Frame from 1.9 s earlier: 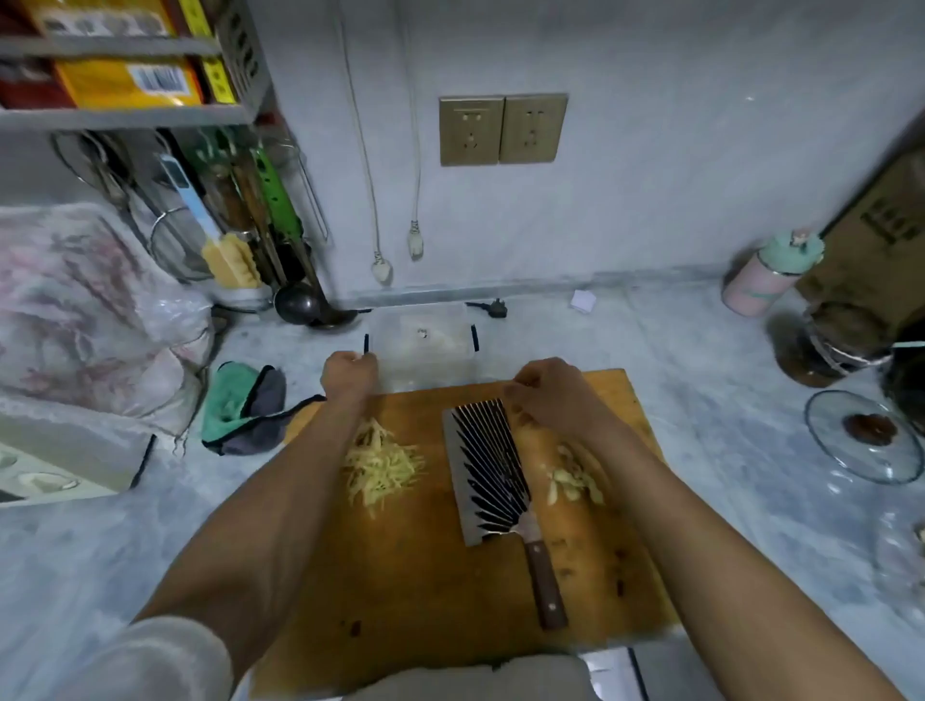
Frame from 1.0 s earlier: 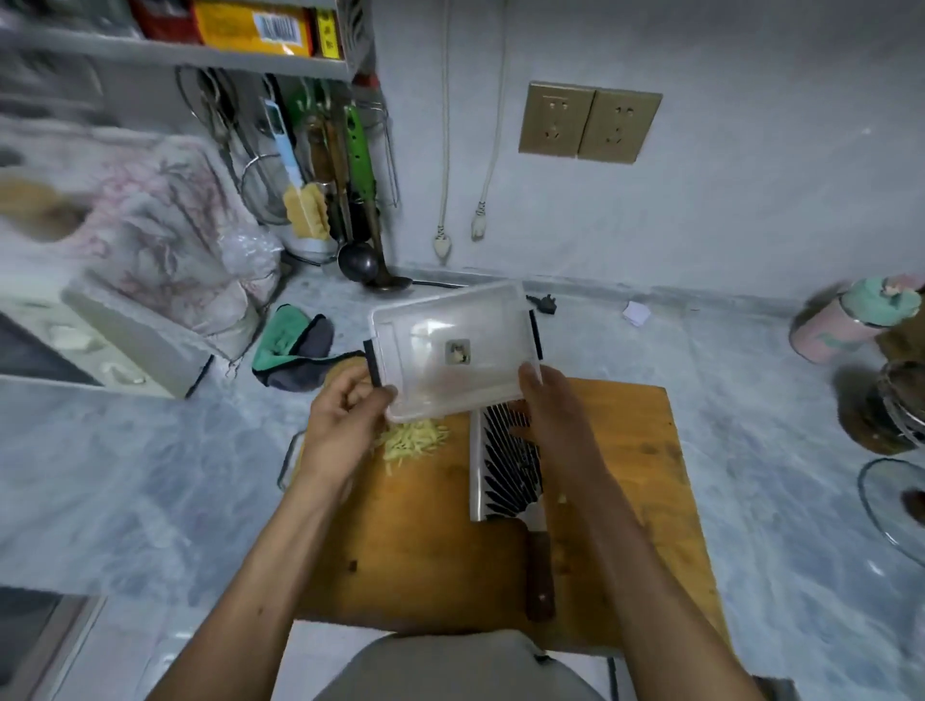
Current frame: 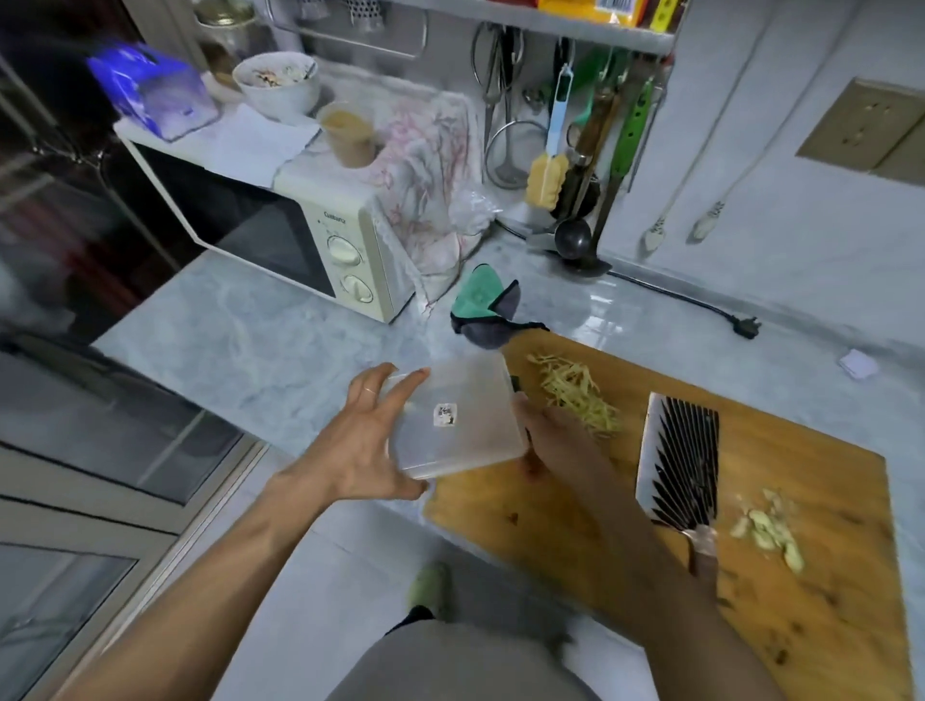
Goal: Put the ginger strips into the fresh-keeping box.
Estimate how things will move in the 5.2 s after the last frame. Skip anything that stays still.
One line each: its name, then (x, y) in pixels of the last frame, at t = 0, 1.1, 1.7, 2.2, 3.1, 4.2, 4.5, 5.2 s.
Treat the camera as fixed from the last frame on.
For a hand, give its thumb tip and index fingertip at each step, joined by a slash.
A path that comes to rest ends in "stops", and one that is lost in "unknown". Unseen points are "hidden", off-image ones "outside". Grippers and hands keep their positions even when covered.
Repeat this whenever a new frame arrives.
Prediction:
clear plastic box with black latches: (457, 419) (416, 366) (421, 389) (414, 398) stops
clear plastic lid with sticker: (449, 415) (334, 392) stops
striped cleaver with wooden handle: (679, 467) (679, 467) (679, 467) (679, 467) (673, 442) (621, 416) (611, 417) (529, 395)
pile of ginger strips: (575, 392) (575, 392) (575, 392) (575, 392) (575, 392) (589, 410) (592, 410) (516, 382)
left hand: (427, 492)/(424, 365) (311, 408)/(296, 396) (368, 394)/(364, 368) (552, 425)/(560, 423) (552, 462)/(566, 461) (595, 374)/(577, 360) (597, 372)/(581, 364) (536, 355)/(512, 347)
right hand: (517, 393)/(517, 442) (393, 418)/(383, 430) (450, 423)/(444, 435) (654, 485)/(652, 495) (706, 492)/(699, 515) (658, 456)/(652, 484) (639, 459)/(636, 487) (551, 434)/(547, 462)

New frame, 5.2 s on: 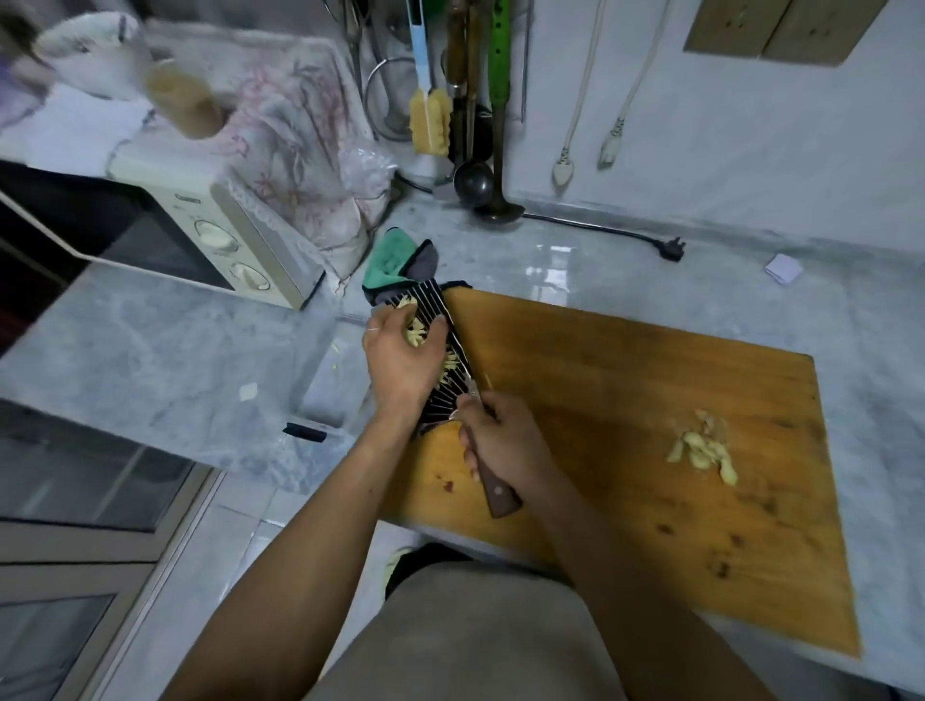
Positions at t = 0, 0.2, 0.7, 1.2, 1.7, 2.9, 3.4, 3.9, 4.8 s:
striped cleaver with wooden handle: (439, 358) (383, 360) (351, 363) (351, 354) (445, 378) (496, 402) (425, 364) (372, 340) (458, 360)
pile of ginger strips: (429, 347) (375, 347) (340, 370) (320, 380) stops
left hand: (439, 314)/(419, 310) (374, 328)/(368, 315) (320, 346)/(332, 343) (313, 347)/(331, 337) (352, 362)/(374, 354) (481, 363)/(475, 344) (416, 338)/(425, 332) (324, 339)/(331, 336) (336, 349)/(348, 352)
right hand: (461, 395)/(461, 425) (395, 396)/(395, 432) (352, 407)/(349, 440) (345, 398)/(346, 425) (444, 430)/(426, 464) (506, 450)/(490, 476) (433, 414)/(419, 445) (377, 383)/(369, 415) (458, 399)/(442, 431)

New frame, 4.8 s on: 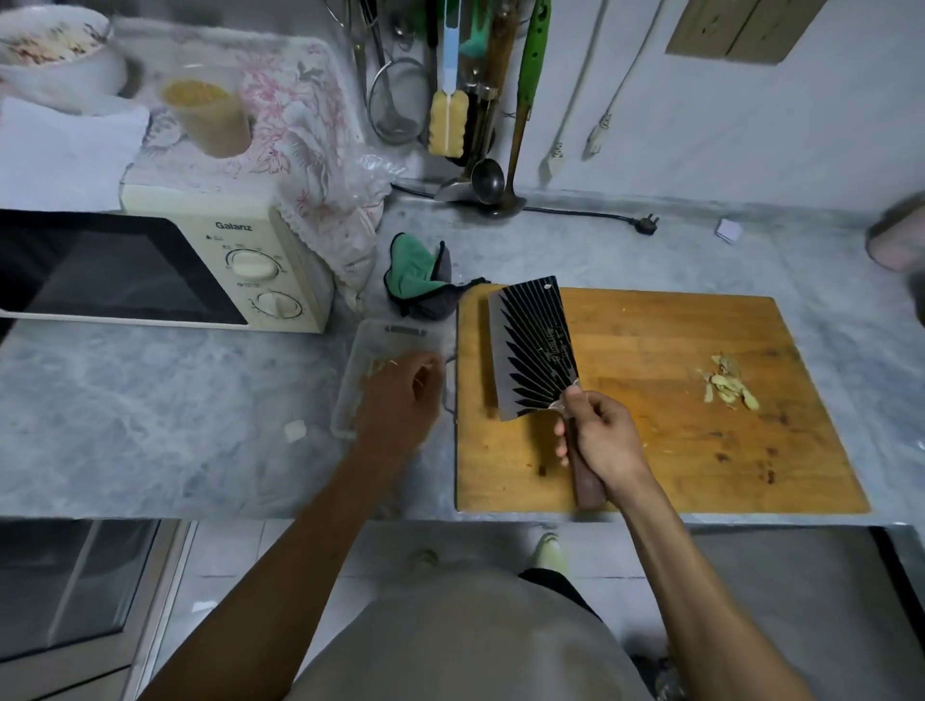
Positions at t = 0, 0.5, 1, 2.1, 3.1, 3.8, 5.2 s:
clear plastic box with black latches: (387, 369) (387, 369) (387, 369) (387, 369) (387, 369) (370, 418) (366, 404)
clear plastic lid with sticker: (295, 429) (295, 429) (300, 430) (398, 381) (389, 391) (374, 408) (350, 388)
pile of ginger strips: (376, 379) (376, 379) (376, 379) (376, 379) (376, 379) (369, 424) (356, 413)
left hand: (436, 362)/(438, 363) (470, 383)/(478, 380) (325, 447)/(302, 447) (406, 455)/(388, 414) (336, 416)/(330, 378) (329, 444)/(326, 448) (380, 429)/(312, 375)
right hand: (568, 385)/(562, 418) (571, 392)/(564, 418) (472, 410)/(492, 429) (452, 376)/(448, 376) (422, 350)/(431, 346) (430, 383)/(430, 391) (447, 426)/(456, 424)

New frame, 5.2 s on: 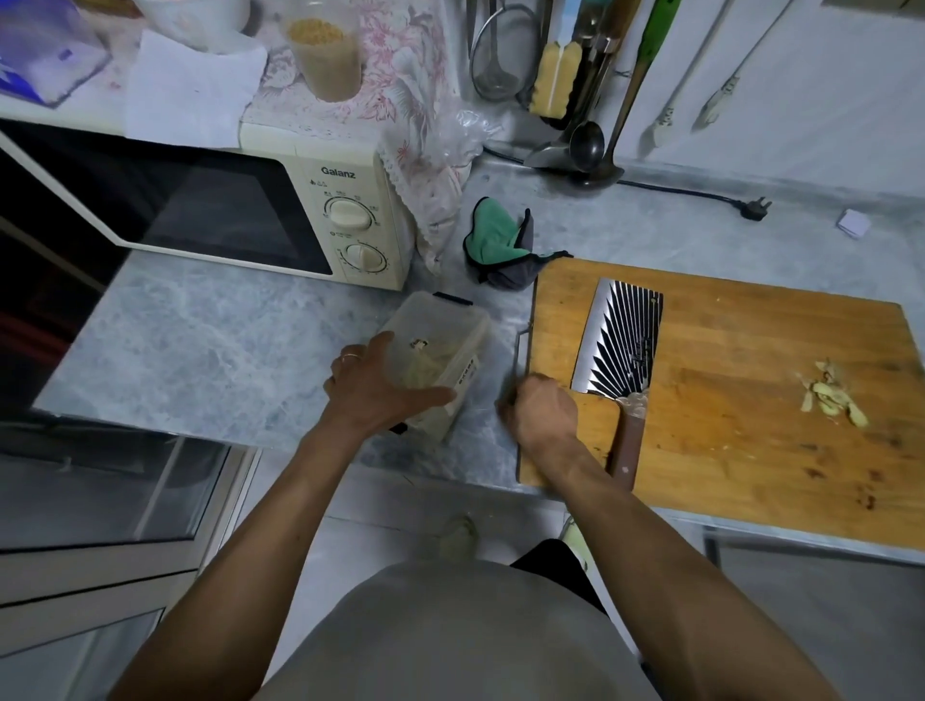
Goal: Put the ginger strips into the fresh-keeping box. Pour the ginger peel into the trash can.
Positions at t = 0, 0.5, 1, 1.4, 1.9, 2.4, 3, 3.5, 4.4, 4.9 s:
clear plastic box with black latches: (438, 366) (438, 359) (441, 357) (443, 361) (446, 365) (451, 378) (451, 378) (450, 382) (731, 283) (700, 229)
clear plastic lid with sticker: (422, 348) (411, 331) (417, 325) (418, 330) (444, 357) (450, 369) (452, 369) (450, 372) (741, 265) (713, 204)
pile of ginger strips: (429, 373) (429, 382) (435, 378) (439, 385) (452, 376) (447, 391) (450, 391) (453, 393) (735, 292) (701, 231)
left hand: (453, 391)/(389, 331) (456, 346)/(393, 334) (464, 337)/(396, 327) (468, 346)/(395, 336) (497, 400)/(405, 348) (409, 396)/(372, 380) (419, 421)/(426, 440) (400, 407)/(403, 423) (719, 267)/(713, 251) (676, 225)/(671, 221)
right hand: (514, 398)/(523, 398) (496, 381)/(504, 394) (459, 376)/(458, 387) (467, 370)/(475, 392) (503, 390)/(483, 404) (487, 395)/(492, 405) (497, 401)/(490, 412) (511, 374)/(523, 393) (828, 278)/(841, 311) (889, 287)/(872, 323)

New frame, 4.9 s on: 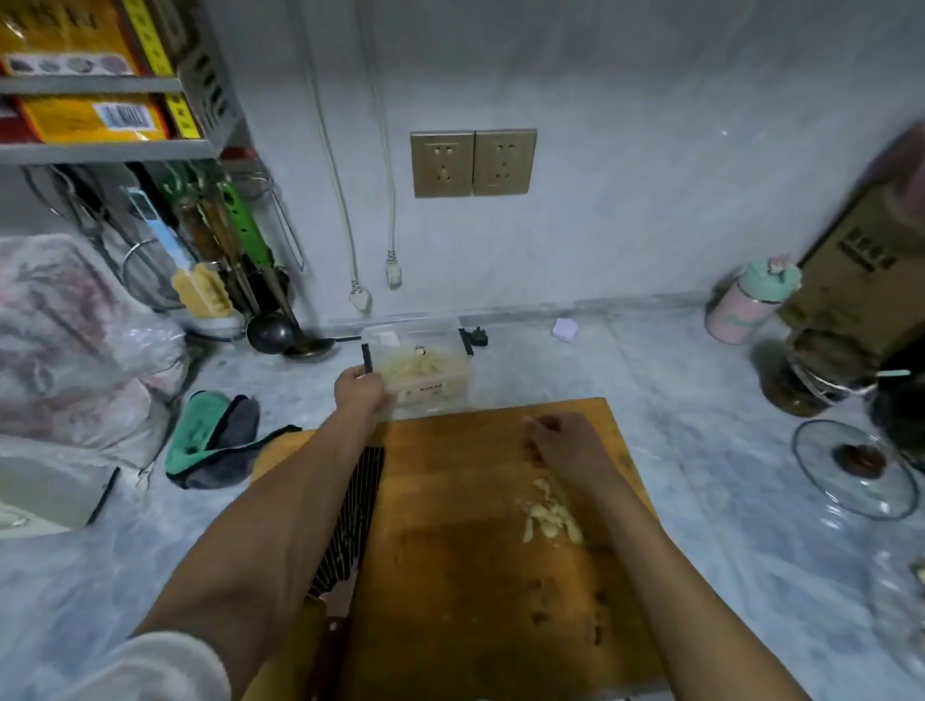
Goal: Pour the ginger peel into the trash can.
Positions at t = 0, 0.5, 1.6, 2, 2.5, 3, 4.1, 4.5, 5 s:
striped cleaver with wooden handle: (351, 528) (351, 528) (289, 576) (451, 540) (412, 574) (376, 476) (552, 485) (572, 418) (584, 449)
left hand: (376, 380)/(378, 374) (306, 493)/(317, 488) (218, 652)/(241, 640) (260, 652)/(278, 648) (293, 627)/(312, 607) (317, 576)/(334, 568) (434, 533)/(439, 526) (436, 571)/(412, 548) (453, 595)/(408, 575)
right hand: (521, 414)/(529, 447) (432, 482)/(446, 508) (311, 636)/(325, 655) (464, 608)/(478, 614) (454, 647)/(461, 648) (400, 515)/(412, 537) (596, 551)/(595, 548) (635, 476)/(630, 459) (662, 525)/(656, 503)

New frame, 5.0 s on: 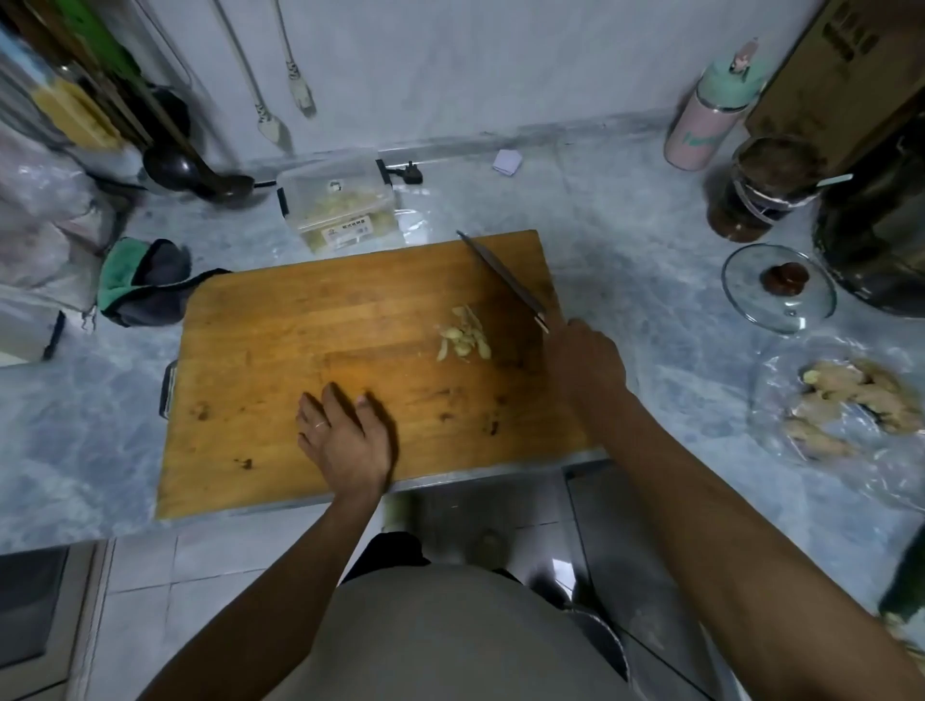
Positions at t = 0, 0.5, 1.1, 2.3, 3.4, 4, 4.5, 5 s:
striped cleaver with wooden handle: (502, 278) (465, 309) (444, 343) (534, 305) (526, 338) (489, 331) (483, 330) (474, 338)
left hand: (358, 398)/(327, 388) (340, 386)/(327, 383) (304, 410)/(299, 405) (441, 319)/(435, 302) (469, 300)/(443, 283) (470, 297)/(448, 284) (487, 315)/(472, 298) (496, 338)/(494, 326)
right hand: (556, 336)/(557, 318) (506, 369)/(509, 370) (490, 363)/(504, 379) (560, 349)/(562, 375) (552, 380)/(545, 410) (508, 374)/(507, 403) (501, 381)/(492, 410) (499, 389)/(492, 420)

